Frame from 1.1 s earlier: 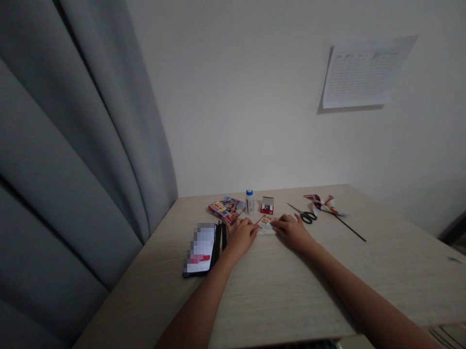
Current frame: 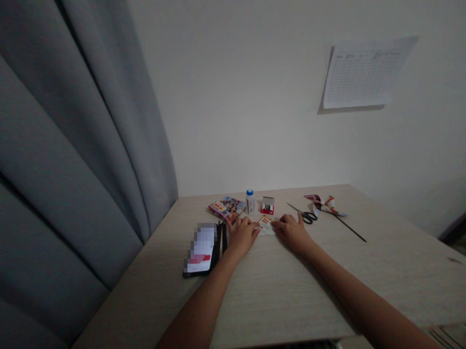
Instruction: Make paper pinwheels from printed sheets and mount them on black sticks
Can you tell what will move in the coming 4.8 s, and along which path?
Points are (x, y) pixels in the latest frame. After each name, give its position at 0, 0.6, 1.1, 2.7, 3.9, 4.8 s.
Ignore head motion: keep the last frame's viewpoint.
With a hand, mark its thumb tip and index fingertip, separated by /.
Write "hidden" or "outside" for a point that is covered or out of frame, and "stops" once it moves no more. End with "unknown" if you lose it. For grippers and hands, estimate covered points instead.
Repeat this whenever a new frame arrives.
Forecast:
left hand: (259, 231)/(260, 225) (260, 231)/(259, 229) (260, 234)/(265, 224) (266, 236)/(264, 222) (267, 236)/(265, 222) (271, 237)/(265, 223)
right hand: (275, 229)/(271, 224) (275, 230)/(271, 225) (275, 231)/(271, 227) (288, 233)/(280, 217) (297, 226)/(285, 218) (275, 237)/(277, 223)

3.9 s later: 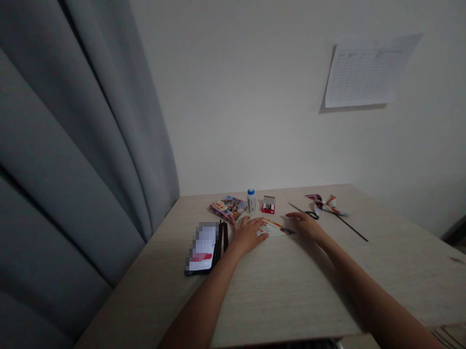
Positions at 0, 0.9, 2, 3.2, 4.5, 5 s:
right hand: (298, 225)/(285, 217) (276, 236)/(277, 223) (285, 232)/(280, 220) (297, 229)/(284, 224) (274, 235)/(270, 222) (275, 235)/(270, 222)

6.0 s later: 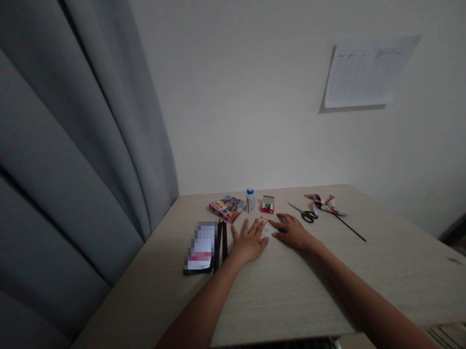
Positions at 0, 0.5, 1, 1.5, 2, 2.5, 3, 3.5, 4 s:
left hand: (269, 239)/(264, 222) (268, 239)/(260, 223) (271, 239)/(269, 223) (272, 240)/(266, 224) (267, 242)/(251, 224) (266, 246)/(244, 226) (262, 236)/(247, 219) (270, 242)/(269, 234) (263, 235)/(263, 231)

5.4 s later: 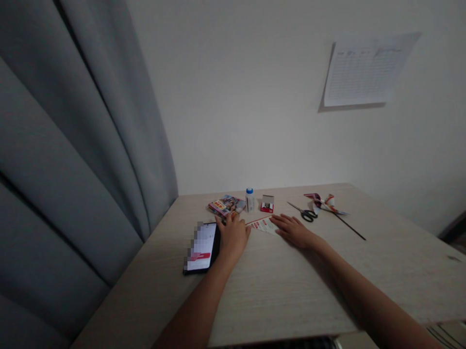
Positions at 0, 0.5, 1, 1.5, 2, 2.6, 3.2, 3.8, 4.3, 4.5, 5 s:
left hand: (250, 225)/(247, 224) (266, 237)/(259, 224) (262, 237)/(250, 223) (261, 235)/(250, 222) (257, 231)/(248, 220) (262, 238)/(263, 224) (266, 233)/(259, 228) (266, 235)/(260, 228) (259, 238)/(259, 227) (255, 238)/(258, 227) (251, 238)/(253, 225)

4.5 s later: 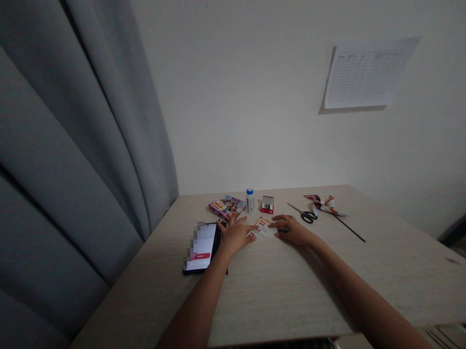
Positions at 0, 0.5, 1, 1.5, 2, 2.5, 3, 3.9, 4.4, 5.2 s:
left hand: (255, 239)/(258, 228) (251, 239)/(253, 226) (246, 239)/(247, 225) (243, 240)/(244, 225) (240, 240)/(241, 223) (255, 234)/(256, 226) (266, 239)/(261, 231) (260, 239)/(254, 231) (255, 240)/(250, 232) (249, 242)/(249, 233)
right hand: (278, 235)/(269, 227) (282, 235)/(272, 228) (286, 236)/(274, 228) (290, 237)/(276, 230) (297, 237)/(277, 230) (281, 233)/(276, 229) (275, 236)/(274, 226) (280, 237)/(276, 229) (283, 238)/(276, 227) (289, 236)/(276, 227)

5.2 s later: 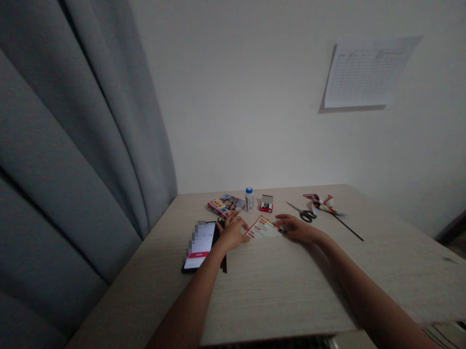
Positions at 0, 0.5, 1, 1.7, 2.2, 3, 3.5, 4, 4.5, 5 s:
square printed paper sheet with a diagonal crease: (263, 229) (263, 229) (262, 229) (262, 229) (261, 228) (261, 226) (261, 221) (262, 219) (265, 232) (266, 229)
left hand: (247, 241)/(248, 232) (243, 241)/(248, 233) (239, 241)/(246, 232) (240, 239)/(245, 231) (250, 240)/(248, 227) (249, 239)/(249, 228) (249, 231)/(249, 222) (247, 221)/(247, 223) (256, 239)/(251, 228) (255, 236)/(250, 226)
right hand: (288, 236)/(275, 226) (290, 234)/(275, 227) (294, 236)/(276, 227) (293, 234)/(278, 228) (280, 231)/(276, 226) (281, 230)/(278, 226) (282, 228)/(281, 226) (281, 223)/(283, 230) (281, 232)/(279, 229) (290, 218)/(288, 217)

